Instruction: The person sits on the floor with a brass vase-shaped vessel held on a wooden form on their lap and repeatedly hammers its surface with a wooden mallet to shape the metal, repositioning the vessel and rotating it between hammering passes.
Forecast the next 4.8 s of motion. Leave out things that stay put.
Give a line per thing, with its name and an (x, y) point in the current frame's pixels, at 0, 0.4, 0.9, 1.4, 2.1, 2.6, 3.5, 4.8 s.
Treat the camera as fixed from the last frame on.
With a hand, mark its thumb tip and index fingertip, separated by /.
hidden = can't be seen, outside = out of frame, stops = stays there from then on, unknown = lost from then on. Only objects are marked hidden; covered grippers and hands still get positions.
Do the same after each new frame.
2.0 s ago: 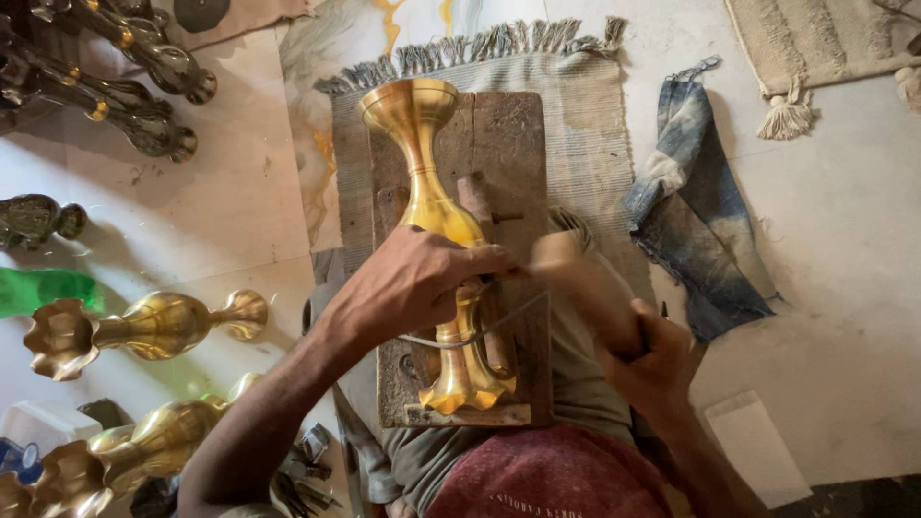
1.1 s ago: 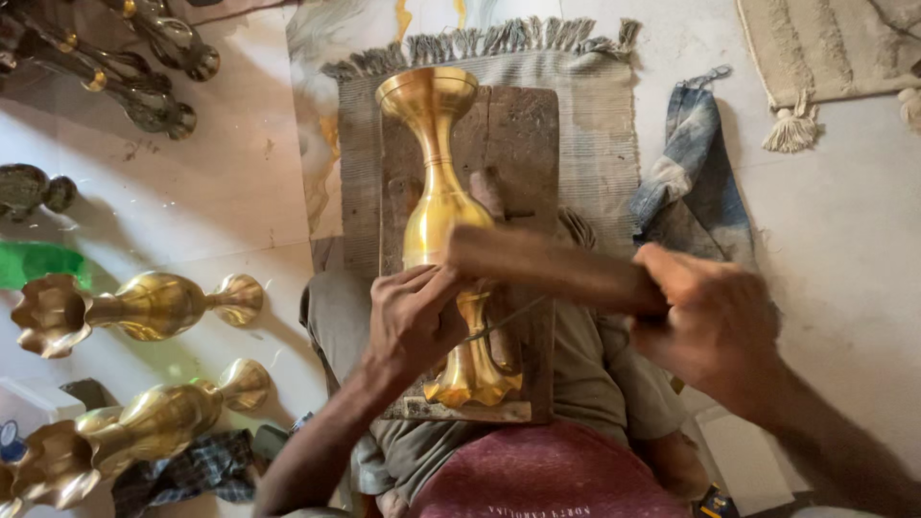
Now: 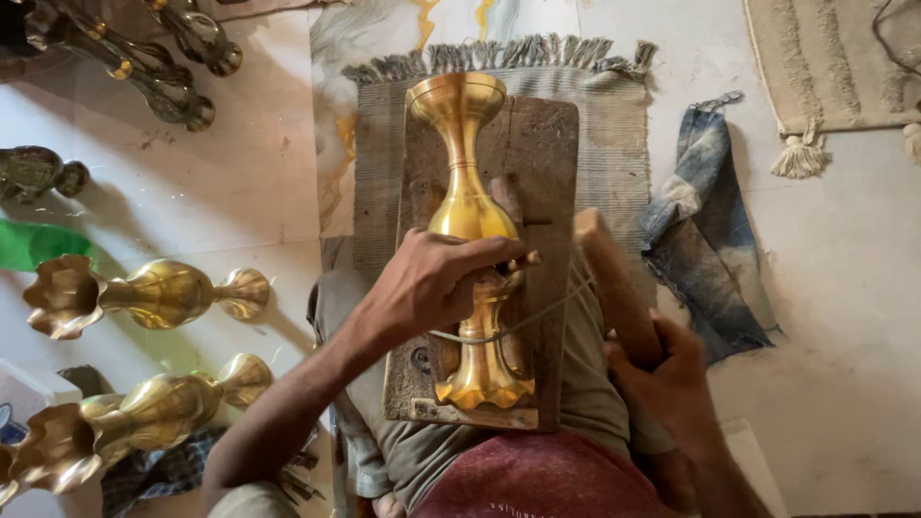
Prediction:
brass vase with fluted rim: (472, 226) (481, 227) (478, 232) (482, 216) (477, 236) (495, 232) (489, 216) (500, 217)
wooden mallet stick: (619, 295) (651, 296) (649, 263) (602, 260) (603, 273) (680, 377) (594, 274) (622, 260)
small metal chisel: (518, 262) (540, 278) (517, 268) hidden hidden (469, 276) hidden (538, 264)
left hand: (474, 265)/(521, 248) (493, 284)/(545, 272) (484, 267)/(517, 253) (466, 276)/(481, 264) (502, 287)/(528, 268) (476, 273)/(475, 250) (494, 296)/(523, 278) (508, 269)/(548, 255)
right hand: (610, 344)/(623, 330) (618, 337)/(625, 336) (637, 312)/(647, 296) (660, 288)/(677, 252) (630, 325)/(650, 303) (582, 363)/(604, 358) (659, 316)/(664, 289) (677, 320)/(686, 292)

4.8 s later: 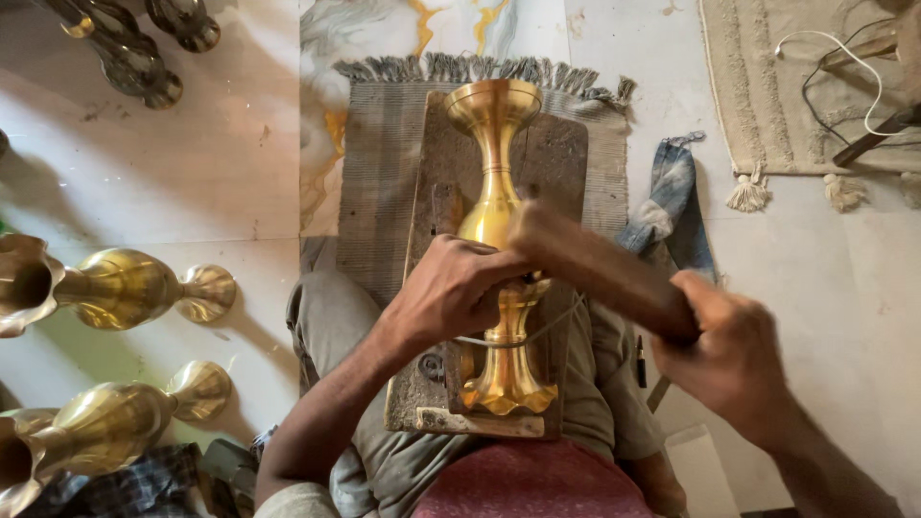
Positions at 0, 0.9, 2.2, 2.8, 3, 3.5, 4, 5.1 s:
brass vase with fluted rim: (495, 227) (507, 257) (514, 228) (512, 194) (514, 197) (528, 280) (522, 200) (523, 239)
wooden mallet stick: (609, 275) (565, 232) (672, 265) (601, 255) (587, 252) (532, 232) (598, 261) (630, 227)
small metal chisel: (530, 275) (499, 280) (545, 265) (522, 272) (513, 272) (490, 273) hidden (525, 272)
left hand: (499, 279)/(541, 267) (486, 299)/(491, 266) (522, 271)/(551, 249) (507, 274)/(529, 261) (502, 269)/(522, 257) (472, 292)/(483, 264) (491, 290)/(508, 276) (494, 269)/(523, 257)
right hand: (657, 333)/(668, 307) (661, 286)/(678, 268) (660, 326)/(677, 309) (669, 304)/(680, 271) (671, 305)/(691, 262) (654, 296)/(662, 248) (673, 318)/(685, 273) (674, 278)/(688, 258)

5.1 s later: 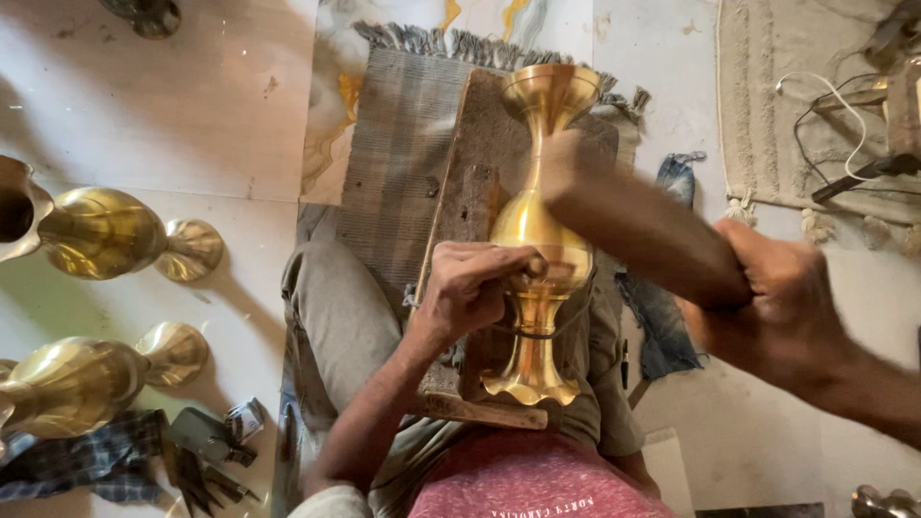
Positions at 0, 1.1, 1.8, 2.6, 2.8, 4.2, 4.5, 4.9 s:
brass vase with fluted rim: (535, 233) (528, 227) (465, 231) (459, 245) (462, 244) (466, 238) (461, 245) (448, 242)
wooden mallet stick: (648, 233) (482, 401) (552, 320) (596, 312) (609, 324) (601, 326) (572, 317) (570, 302)
small metal chisel: (532, 266) (449, 290) (496, 276) (525, 301) (535, 298) (541, 303) (527, 299) (531, 299)
left hand: (500, 259)/(534, 251) (461, 303)/(444, 285) (509, 296)/(509, 262) (482, 308)/(518, 280) (482, 312)/(530, 280) (514, 295)/(526, 295) (486, 301)/(521, 282) (460, 317)/(488, 293)
right hand: (684, 287)/(701, 270) (572, 407)/(559, 369) (513, 393)/(515, 377) (563, 370)/(574, 365) (587, 369)/(598, 360) (546, 382)/(557, 372) (572, 371)/(589, 351) (595, 345)/(612, 328)

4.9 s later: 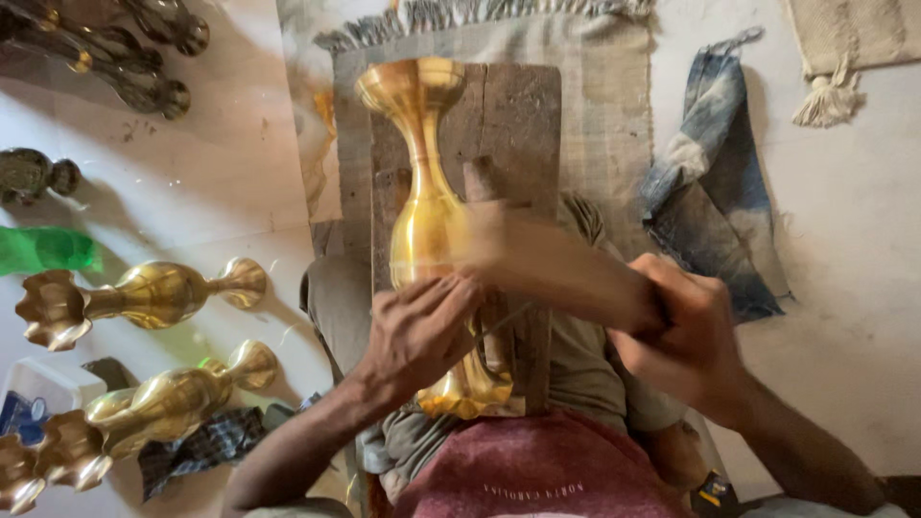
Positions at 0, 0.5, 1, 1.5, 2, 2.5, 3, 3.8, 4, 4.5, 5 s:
brass vase with fluted rim: (430, 235) (436, 234) (449, 216) (446, 229) (447, 210) (454, 226) (474, 216) (459, 224) (477, 192) (480, 218) (493, 209)
wooden mallet stick: (568, 270) (563, 284) (613, 287) (674, 253) (550, 264) (560, 282) (703, 277) (592, 224) (541, 251) (681, 238) (703, 270)
small metal chisel: (522, 276) (529, 275) (536, 273) (526, 269) (528, 271) (530, 273) (532, 274) (510, 250) (519, 252) (542, 258) (558, 266)
left hand: (460, 304)/(480, 277) (477, 301)/(492, 282) (491, 262)/(528, 263) (474, 285)/(523, 254) (452, 305)/(480, 275) (478, 307)/(497, 289) (509, 270)/(555, 263) (471, 278)/(492, 247) (472, 282)/(483, 266) (489, 282)/(516, 256) (503, 269)/(566, 255)
right hand: (603, 314)/(621, 292) (606, 325)/(621, 299) (591, 354)/(605, 344) (610, 322)/(625, 318) (646, 308)/(652, 272) (642, 318)/(650, 284) (622, 345)/(634, 336) (658, 279)/(666, 243) (645, 295)/(640, 247) (648, 284)/(655, 259) (672, 317)/(693, 308)

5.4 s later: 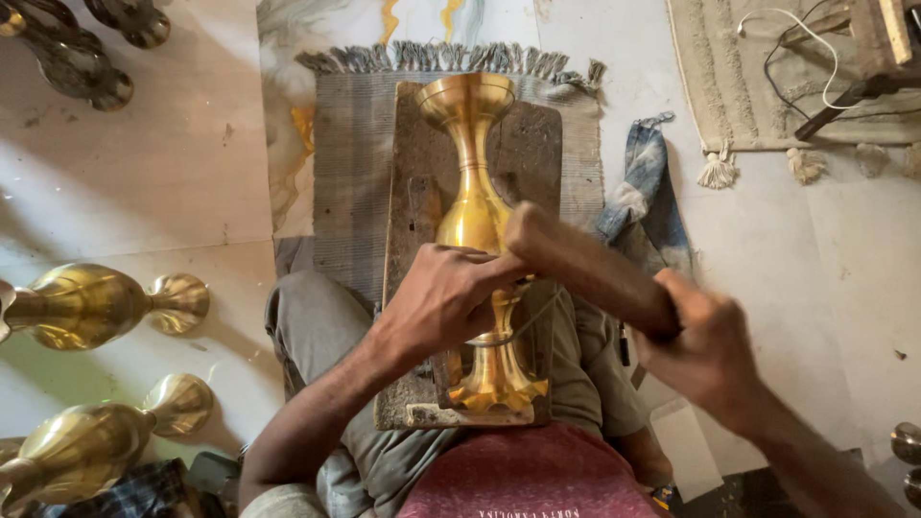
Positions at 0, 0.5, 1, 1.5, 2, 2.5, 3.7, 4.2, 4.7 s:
brass vase with fluted rim: (476, 233) (456, 243) (489, 217) (495, 235) (498, 233) (494, 213) (505, 228) (503, 230) (502, 212)
wooden mallet stick: (596, 273) (585, 254) (570, 275) (655, 288) (646, 288) (574, 264) (668, 276) (644, 262) (552, 245)
small metal chisel: hidden hidden hidden (556, 284) (557, 285) hidden (549, 279) (533, 271) (485, 291)
left hand: (490, 290)/(532, 261) (465, 301)/(490, 276) (470, 301)/(487, 295) (525, 294)/(559, 275) (525, 282)/(562, 268) (484, 284)/(513, 274) (519, 287)/(550, 266) (481, 281)/(521, 259) (462, 281)/(477, 267)
right hand: (635, 321)/(652, 304) (654, 317)/(660, 278) (659, 312)/(657, 273) (651, 337)/(672, 327) (657, 325)/(674, 307) (654, 310)/(667, 267) (664, 319)/(684, 302) (675, 296)/(683, 270) (642, 276)/(654, 235)

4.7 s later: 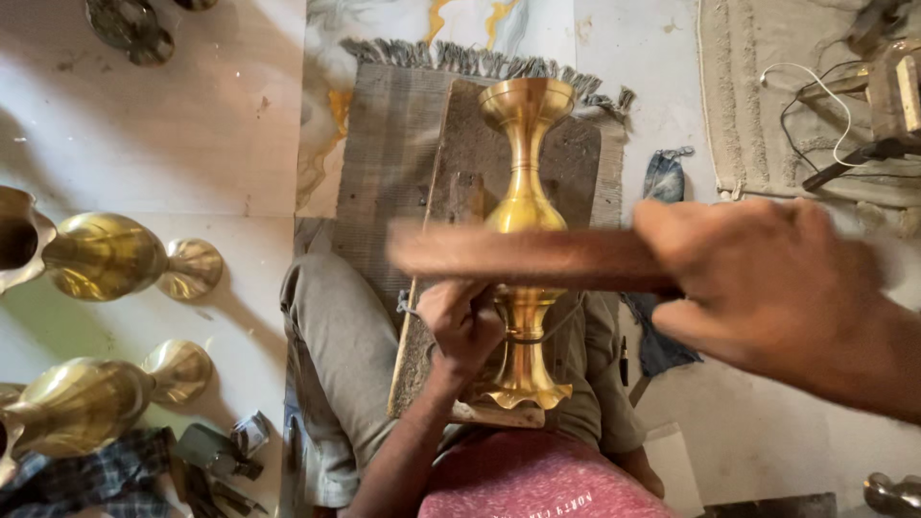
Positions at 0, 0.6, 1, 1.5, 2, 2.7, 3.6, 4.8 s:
brass vase with fluted rim: (525, 220) (518, 238) (488, 234) (472, 231) (478, 243) (483, 232) (483, 241) (486, 243)
wooden mallet stick: (576, 258) (492, 404) (579, 310) (618, 394) (640, 294) (570, 330) (624, 296) (624, 329)
small metal chisel: (500, 295) (448, 310) (454, 314) (524, 252) (538, 289) (541, 279) (544, 286) (547, 303)
left hand: (476, 283)/(494, 271) (463, 314)/(440, 297) (459, 332)/(445, 299) (508, 271)/(526, 243) (504, 296)/(534, 274) (513, 283)/(557, 262) (495, 300)/(550, 272) (508, 312)/(540, 287)
right hand: (660, 298)/(678, 259) (562, 423)/(558, 378) (532, 372)/(541, 358) (512, 397)/(531, 382) (587, 349)/(602, 336) (547, 389)/(555, 374) (592, 342)/(604, 334) (599, 357)/(614, 351)

